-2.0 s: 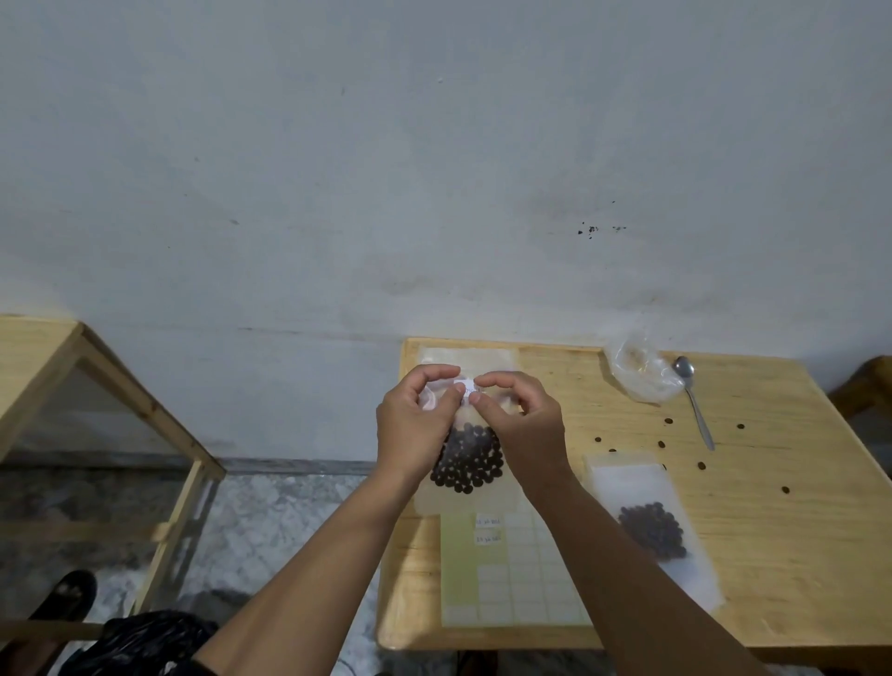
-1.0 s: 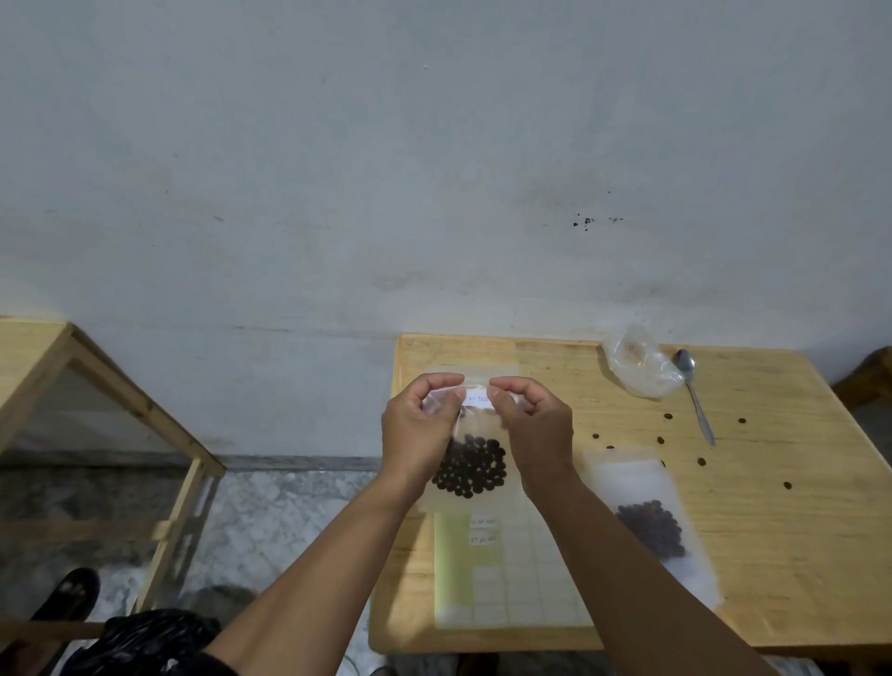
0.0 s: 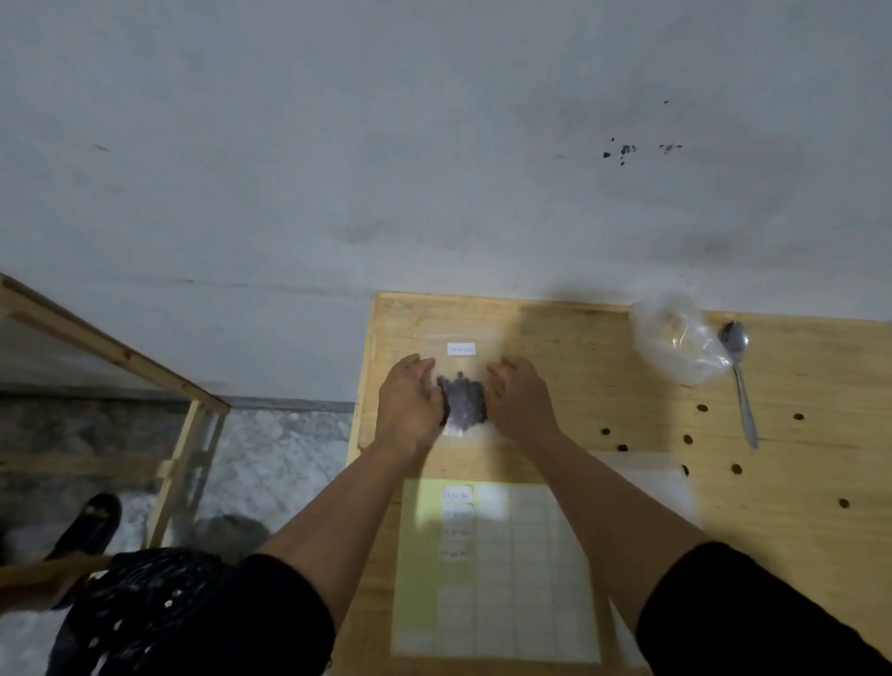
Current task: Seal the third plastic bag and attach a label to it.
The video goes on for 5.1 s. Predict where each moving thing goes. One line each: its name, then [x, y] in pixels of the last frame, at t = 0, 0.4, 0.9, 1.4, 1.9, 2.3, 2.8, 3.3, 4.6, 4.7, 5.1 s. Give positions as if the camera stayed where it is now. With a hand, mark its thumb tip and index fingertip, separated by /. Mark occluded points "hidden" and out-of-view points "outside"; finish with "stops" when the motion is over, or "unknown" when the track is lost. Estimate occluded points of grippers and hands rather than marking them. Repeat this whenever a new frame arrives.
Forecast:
clear zip bag of coffee beans: [655, 488] [655, 488] [655, 488] [639, 544] [644, 555] [656, 540] [421, 525] [335, 572] [381, 503] [382, 501] [382, 495]
small white label: [454, 552] [454, 552] [454, 552] [454, 552] [454, 552] [454, 552] [454, 552] [454, 552] [391, 435] stops
left hand: [436, 376]/[427, 357] [471, 393]/[465, 364] [611, 484]/[603, 437] [616, 477]/[596, 438] [611, 469]/[617, 468] [634, 445]/[639, 420] [408, 461]/[419, 445] [319, 508]/[328, 494] [383, 427]/[381, 400] [388, 431]/[382, 399] [380, 418]/[375, 385]
right hand: [493, 382]/[495, 361] [519, 418]/[522, 380] [651, 510]/[688, 466] [649, 521]/[685, 485] [662, 535]/[689, 511] [709, 487]/[707, 474] [510, 499]/[507, 481] [467, 552]/[469, 541] [408, 430]/[411, 437] [408, 429]/[412, 436] [407, 437]/[409, 426]

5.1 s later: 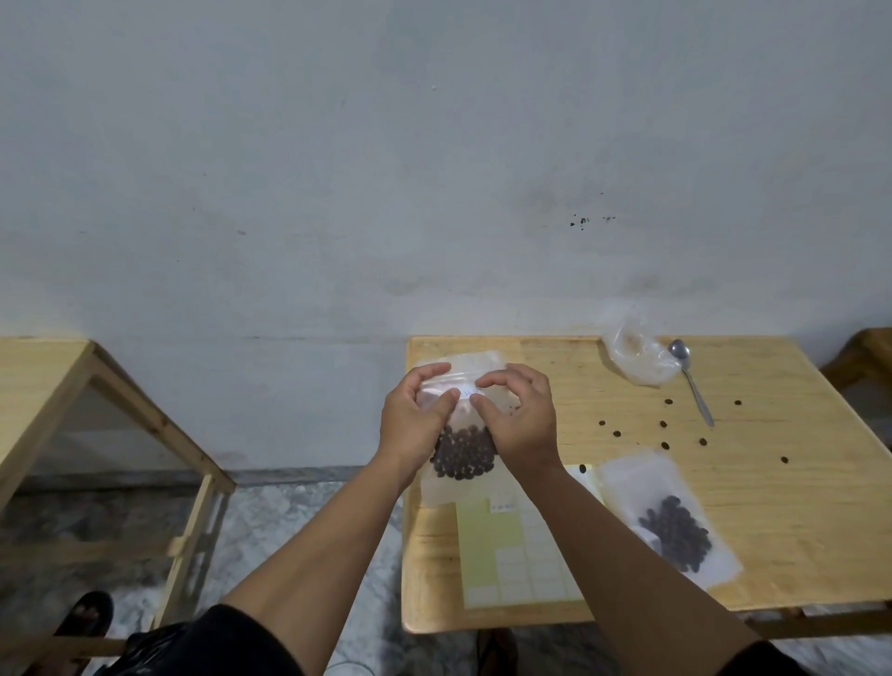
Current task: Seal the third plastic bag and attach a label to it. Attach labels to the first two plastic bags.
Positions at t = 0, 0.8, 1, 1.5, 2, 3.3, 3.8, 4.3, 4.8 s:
clear zip bag of coffee beans: [464, 435] [470, 442] [480, 445] [491, 431] [497, 392] [483, 388] stops
clear zip bag of coffee beans: [670, 523] [670, 523] [670, 523] [670, 523] [670, 523] [670, 523] [670, 523] [671, 502] [578, 441]
small white label: [466, 394] [473, 400] [482, 404] [494, 390] [491, 362] [476, 374] stops
left hand: [455, 387]/[450, 364] [459, 386]/[466, 380] [474, 395]/[474, 386] [477, 395]/[489, 381] [476, 383]/[470, 371] [573, 433]/[567, 408] [616, 483]/[612, 448] [621, 441]/[623, 422] [558, 416]/[551, 371]
right hand: [476, 396]/[478, 385] [486, 389]/[487, 386] [490, 388]/[495, 391] [511, 385]/[508, 379] [510, 381]/[510, 370] [615, 477]/[618, 449] [660, 494]/[674, 467] [668, 466]/[659, 452] [587, 408]/[584, 392]

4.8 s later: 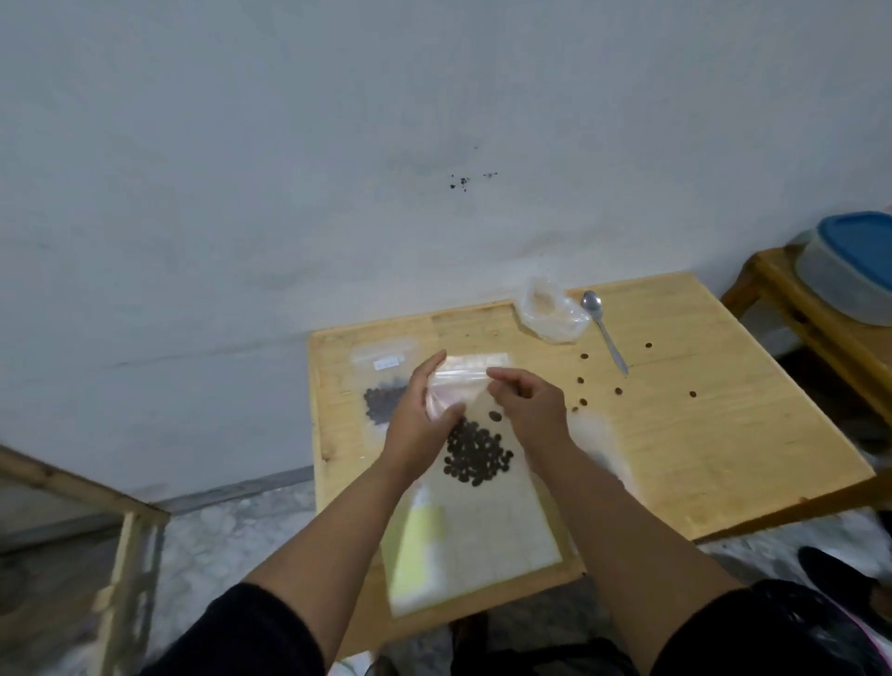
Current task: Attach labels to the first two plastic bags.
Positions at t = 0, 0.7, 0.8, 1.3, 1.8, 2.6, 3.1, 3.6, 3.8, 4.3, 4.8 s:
clear zip bag of coffee beans: [474, 432] [351, 492] [348, 494] [360, 484] [381, 450] [384, 438] [394, 456] [400, 460] [398, 456] [409, 434] [407, 388]
small white label: [424, 499] [424, 499] [422, 496] [388, 452] [346, 432] [357, 423] [377, 436] [385, 433] [377, 427] [396, 398] [394, 349]
left hand: [463, 400]/[451, 353] [296, 481]/[302, 464] [293, 482]/[298, 464] [309, 468]/[315, 445] [324, 423]/[337, 408] [344, 410]/[343, 398] [364, 429]/[361, 412] [370, 420]/[372, 415] [361, 411]/[372, 405] [379, 387]/[390, 380] [383, 371]/[374, 356]
right hand: [492, 387]/[487, 370] [435, 490]/[439, 483] [435, 491]/[436, 486] [396, 442]/[396, 443] [358, 418]/[363, 420] [371, 432]/[376, 410] [390, 431]/[397, 391] [402, 416]/[392, 406] [388, 424]/[386, 415] [408, 395]/[400, 392] [422, 364]/[420, 351]

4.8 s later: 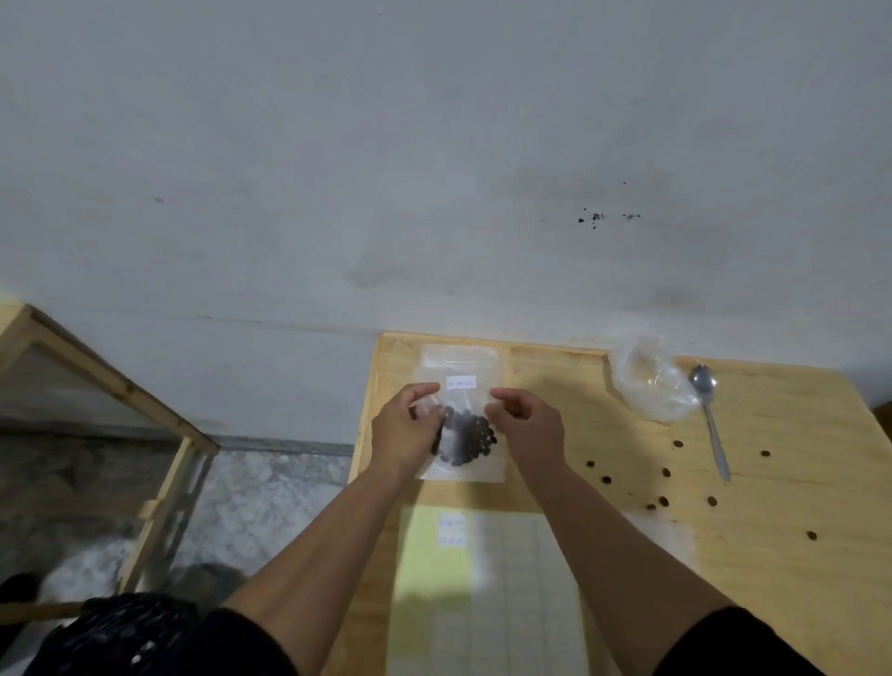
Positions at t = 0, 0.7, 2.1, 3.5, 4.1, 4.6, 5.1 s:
clear zip bag of coffee beans: [463, 421] [462, 415] [444, 400] stops
clear zip bag of coffee beans: [665, 538] [665, 538] [608, 553] [377, 517] [410, 485] [402, 479] [390, 479]
small white label: [453, 538] [453, 538] [453, 538] [445, 539] [382, 466] [374, 463] [365, 461]
left hand: [443, 404]/[438, 384] [442, 401]/[434, 379] [635, 538]/[645, 524] [320, 506]/[334, 489] [356, 468]/[371, 450] [367, 459]/[361, 442] [355, 452]/[352, 440]
right hand: [488, 408]/[489, 393] [481, 418]/[488, 405] [676, 566]/[695, 541] [467, 532]/[462, 535] [400, 465]/[402, 466] [392, 457]/[396, 455] [371, 477]/[374, 463]

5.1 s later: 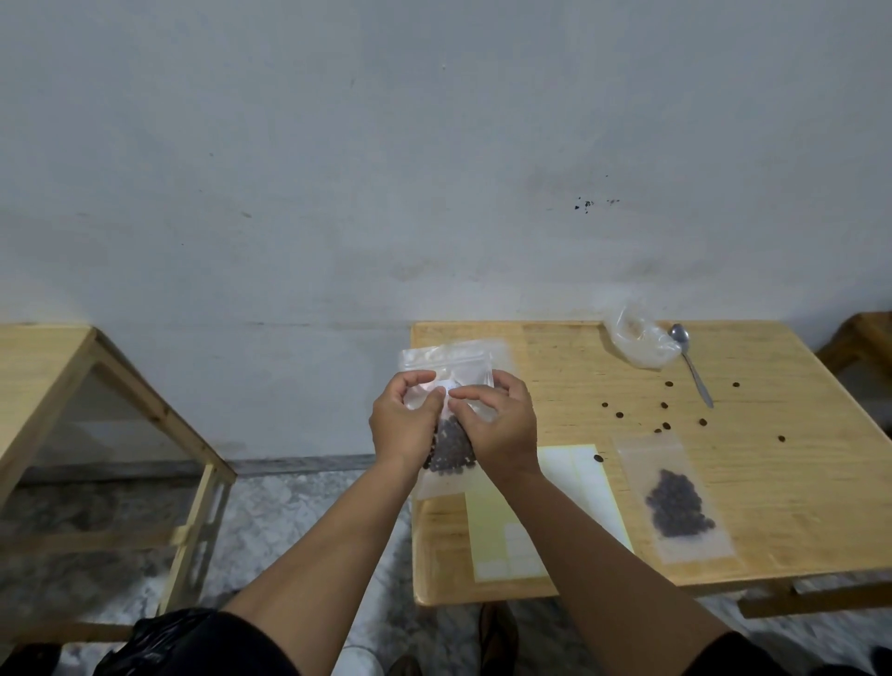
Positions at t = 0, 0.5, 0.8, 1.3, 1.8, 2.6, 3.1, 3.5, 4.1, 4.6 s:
clear zip bag of coffee beans: [449, 428] [463, 447] [462, 445] [480, 422] [499, 378] [498, 372] stops
clear zip bag of coffee beans: [673, 498] [673, 498] [673, 498] [673, 498] [673, 498] [673, 498] [673, 498] [673, 498] [656, 502] [602, 436]
small white label: [446, 392] [461, 405] [462, 408] [478, 387] [491, 355] stops
left hand: [439, 384]/[435, 374] [460, 400]/[456, 391] [446, 389]/[451, 386] [459, 381]/[467, 373] [477, 374]/[471, 360] [480, 371]/[466, 351] [573, 413]/[573, 381] [650, 491]/[642, 453] [658, 499]/[650, 472] [602, 405]/[607, 387]
right hand: [454, 400]/[454, 391] [468, 401]/[467, 395] [476, 396]/[470, 390] [497, 395]/[493, 386] [513, 368]/[513, 359] [520, 370]/[518, 361] [594, 439]/[606, 415] [665, 481]/[688, 459] [686, 479]/[680, 467] [627, 426]/[628, 412]

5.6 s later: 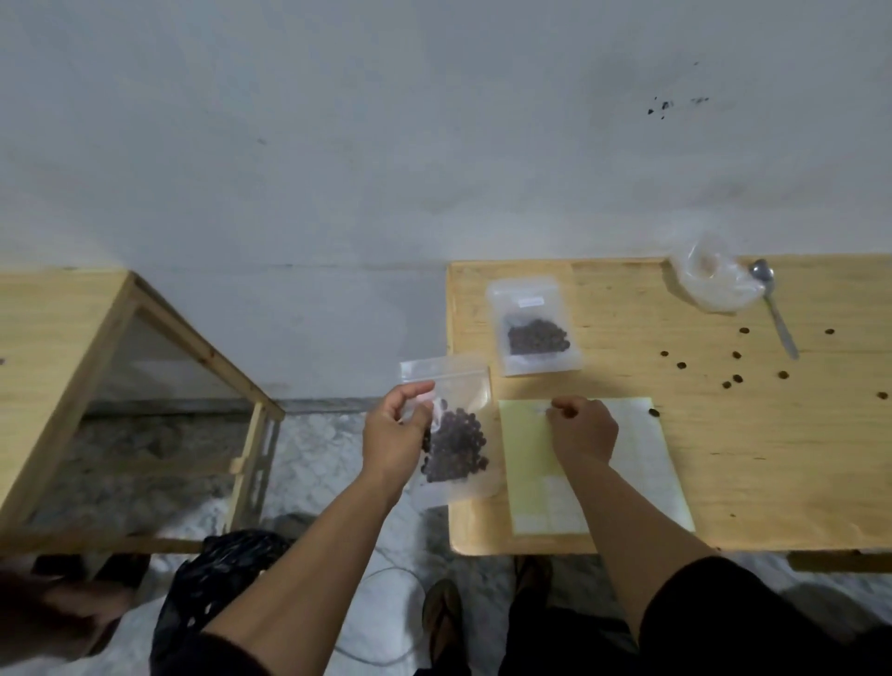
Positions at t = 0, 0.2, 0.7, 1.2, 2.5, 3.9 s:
clear zip bag of coffee beans: [452, 432] [458, 422] [486, 379] [492, 371] [504, 387] [494, 375]
small white label: [548, 408] [544, 399] [492, 328] [494, 319] [504, 327] [493, 322]
left hand: [426, 402]/[434, 384] [433, 391]/[440, 373] [465, 340]/[474, 318] [491, 317]/[483, 305] [497, 321]/[503, 312] [471, 316]/[488, 299]
right hand: [559, 407]/[557, 401] [557, 396]/[554, 394] [502, 323]/[503, 321] [511, 311]/[507, 309] [511, 326]/[511, 319] [516, 347]/[517, 331]

